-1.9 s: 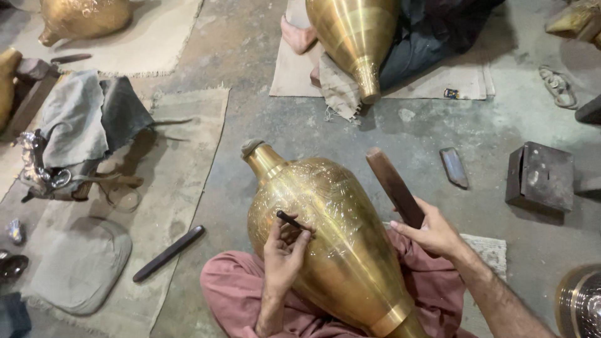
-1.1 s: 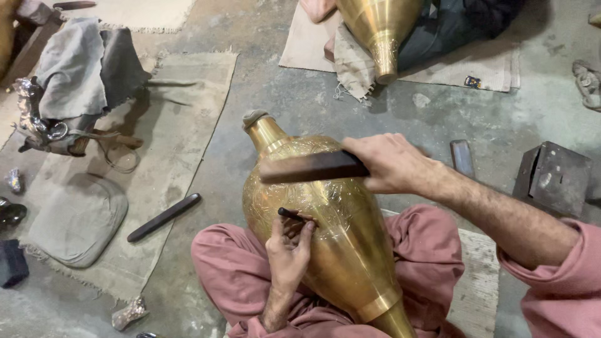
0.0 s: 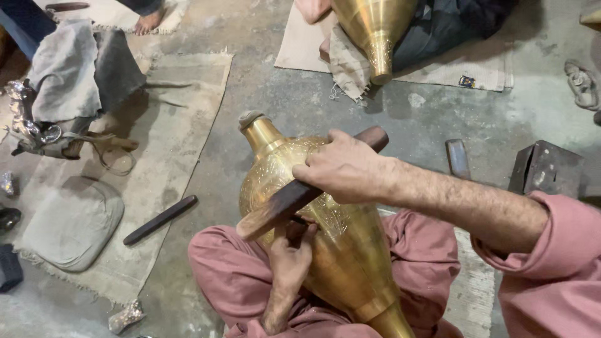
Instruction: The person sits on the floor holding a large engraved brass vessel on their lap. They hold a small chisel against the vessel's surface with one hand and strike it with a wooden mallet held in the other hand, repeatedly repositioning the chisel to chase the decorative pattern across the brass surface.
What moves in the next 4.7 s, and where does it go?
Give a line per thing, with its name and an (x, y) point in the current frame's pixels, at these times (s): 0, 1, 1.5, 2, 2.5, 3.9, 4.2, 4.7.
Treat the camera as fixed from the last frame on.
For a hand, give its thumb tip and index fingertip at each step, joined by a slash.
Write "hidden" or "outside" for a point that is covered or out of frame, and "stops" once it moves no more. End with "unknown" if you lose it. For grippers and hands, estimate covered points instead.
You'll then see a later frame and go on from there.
small dark metal chisel: (301, 221) (342, 219) (333, 212) (326, 210) (303, 223) (303, 216) (316, 209) (342, 218)
flat wooden mallet stick: (313, 183) (420, 202) (388, 177) (372, 193) (338, 180) (303, 172) (341, 175) (397, 211)
left hand: (315, 223)/(308, 214) (331, 232)/(344, 217) (328, 228)/(336, 208) (323, 226)/(330, 204) (314, 229)/(308, 219) (314, 225)/(305, 210) (319, 225)/(314, 202) (331, 233)/(346, 216)
right hand: (327, 180)/(311, 174) (395, 214)/(404, 203) (382, 198)/(393, 178) (376, 199)/(382, 191) (347, 180)/(333, 173) (328, 180)/(315, 164) (357, 181)/(350, 167) (407, 221)/(407, 207)

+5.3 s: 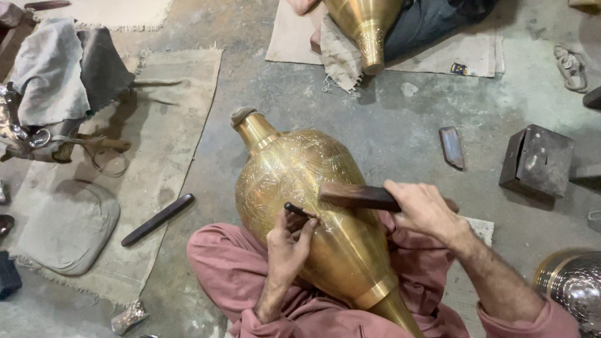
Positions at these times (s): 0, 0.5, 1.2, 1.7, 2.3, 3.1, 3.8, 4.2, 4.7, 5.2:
small dark metal chisel: (300, 212) (308, 211) (308, 224) (304, 227) (306, 221) (308, 214) (304, 228) (295, 234) (304, 227) (301, 225)
flat wooden mallet stick: (385, 199) (348, 170) (329, 181) (298, 204) (305, 214) (373, 174) (350, 170) (357, 168) (326, 176) (299, 191)
left hand: (312, 220)/(303, 211) (316, 221)/(307, 203) (318, 226)/(309, 219) (318, 227)/(308, 220) (324, 230)/(312, 217) (320, 222)/(308, 209) (314, 235)/(304, 222) (310, 237)/(295, 228) (313, 233)/(303, 225) (315, 230)/(307, 222)
right hand: (396, 205)/(389, 190) (353, 167)/(344, 160) (331, 178)/(324, 170) (310, 199)/(303, 193) (322, 209)/(311, 201) (384, 175)/(373, 163) (362, 176)/(346, 161) (361, 169)/(348, 161) (314, 181)/(309, 174) (322, 188)/(301, 180)

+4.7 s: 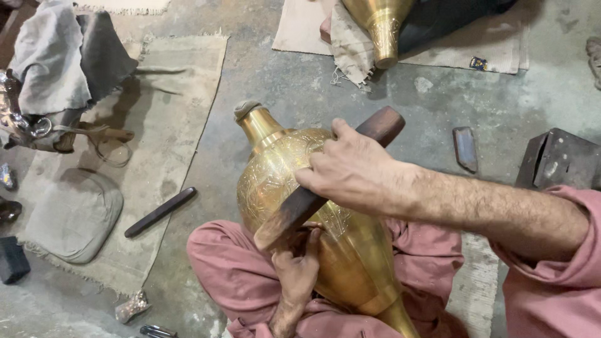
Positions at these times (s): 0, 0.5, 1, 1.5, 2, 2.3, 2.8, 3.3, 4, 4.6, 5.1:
small dark metal chisel: (306, 227) (304, 225) (308, 220) (316, 216) (270, 200) (282, 200) (295, 200) (297, 208) (290, 209) (301, 187) (323, 187)
flat wooden mallet stick: (331, 178) (302, 192) (302, 181) (348, 175) (398, 200) (399, 194) (332, 154) (297, 173) (294, 169) (345, 149) (391, 171)
left hand: (316, 233)/(305, 225) (318, 230)/(310, 222) (320, 227)/(311, 219) (324, 226)/(314, 214) (286, 210)/(272, 195) (297, 208)/(284, 189) (302, 209)/(296, 197) (304, 212)/(295, 202) (304, 210)/(297, 204) (309, 202)/(304, 182) (313, 204)/(323, 179)
right hand: (318, 183)/(313, 176) (326, 190)/(304, 182) (327, 184)/(314, 168) (362, 180)/(342, 165) (405, 224)/(401, 204) (417, 209)/(413, 189) (341, 155)/(329, 147) (298, 175)/(296, 163) (321, 172)/(305, 156) (359, 156)/(349, 141) (400, 179)/(402, 168)

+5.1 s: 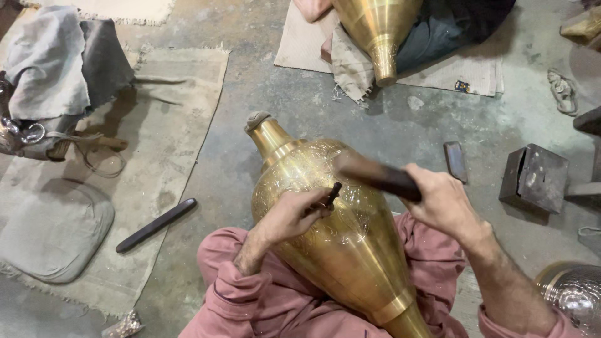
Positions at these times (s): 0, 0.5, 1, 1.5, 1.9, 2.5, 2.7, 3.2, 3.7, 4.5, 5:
small dark metal chisel: (332, 196) (346, 220) (344, 209) (335, 201) (312, 204) (298, 228) (291, 221) (342, 199) (349, 212) (351, 223) (347, 230)
flat wooden mallet stick: (394, 181) (400, 225) (403, 214) (398, 190) (379, 167) (385, 170) (390, 172) (399, 230) (408, 221) (421, 237) (401, 252)
left hand: (322, 213)/(332, 189) (322, 224)/(346, 216) (325, 219)/(346, 209) (325, 216)/(340, 196) (310, 216)/(311, 195) (313, 228)/(303, 222) (308, 224)/(298, 213) (333, 215)/(347, 194) (332, 223)/(352, 208) (331, 229)/(355, 221) (329, 234)/(349, 231)
right hand: (403, 188)/(405, 178) (413, 239)/(413, 219) (417, 231)/(415, 210) (407, 197)/(405, 185) (389, 172)/(375, 155) (391, 173)/(380, 163) (401, 179)/(387, 163) (413, 248)/(414, 228) (403, 241)/(416, 216) (400, 242)/(408, 233) (405, 256)/(412, 244)

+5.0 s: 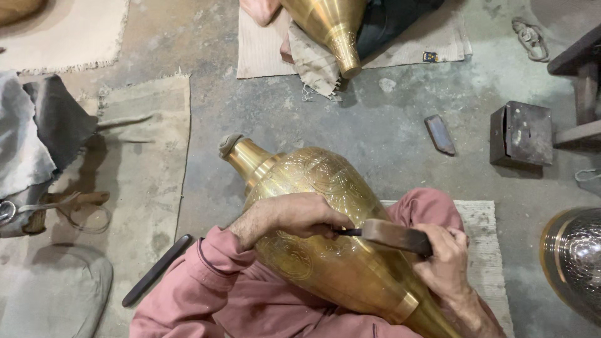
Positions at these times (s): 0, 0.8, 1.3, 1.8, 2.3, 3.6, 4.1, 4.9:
small dark metal chisel: (347, 232) (345, 234) (328, 214) (318, 203) (324, 206) (346, 230) (343, 239) (341, 239)
flat wooden mallet stick: (406, 238) (403, 237) (395, 197) (390, 194) (378, 172) (439, 229) (397, 242) (417, 246)
left hand: (330, 240)/(349, 232) (329, 242)/(346, 232) (320, 230)/(333, 208) (320, 222)/(319, 201) (322, 225)/(322, 205) (327, 238)/(346, 229) (324, 241)/(344, 236) (320, 241)/(343, 234)
right hand: (411, 242)/(414, 228) (407, 243)/(411, 228) (400, 208)/(401, 193) (394, 201)/(395, 186) (389, 183)/(386, 168) (409, 224)/(418, 217) (401, 235)/(406, 220) (397, 237)/(408, 217)

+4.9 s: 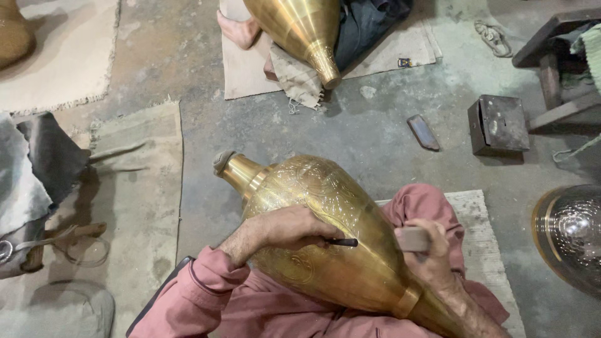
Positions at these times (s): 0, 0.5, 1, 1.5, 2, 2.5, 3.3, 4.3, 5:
small dark metal chisel: (341, 242) (330, 235) (315, 199) (313, 202) (324, 205) (338, 216) (333, 215) (301, 209) (309, 205)
flat wooden mallet stick: (415, 240) (390, 232) (390, 214) (376, 150) (374, 170) (394, 209) (412, 193) (357, 166) (340, 169)
left hand: (321, 246)/(342, 238) (313, 241)/(334, 232) (319, 219)/(316, 198) (315, 222)/(314, 197) (319, 224)/(324, 195) (323, 230)/(339, 215) (322, 230)/(336, 208) (312, 223)/(298, 205) (318, 221)/(311, 206)
right hand: (395, 234)/(403, 213) (393, 230)/(399, 216) (394, 232)/(395, 212) (382, 182)/(382, 156) (383, 187)/(382, 176) (396, 227)/(395, 204) (393, 216)/(397, 201) (378, 173)/(371, 157) (366, 167)/(355, 160)

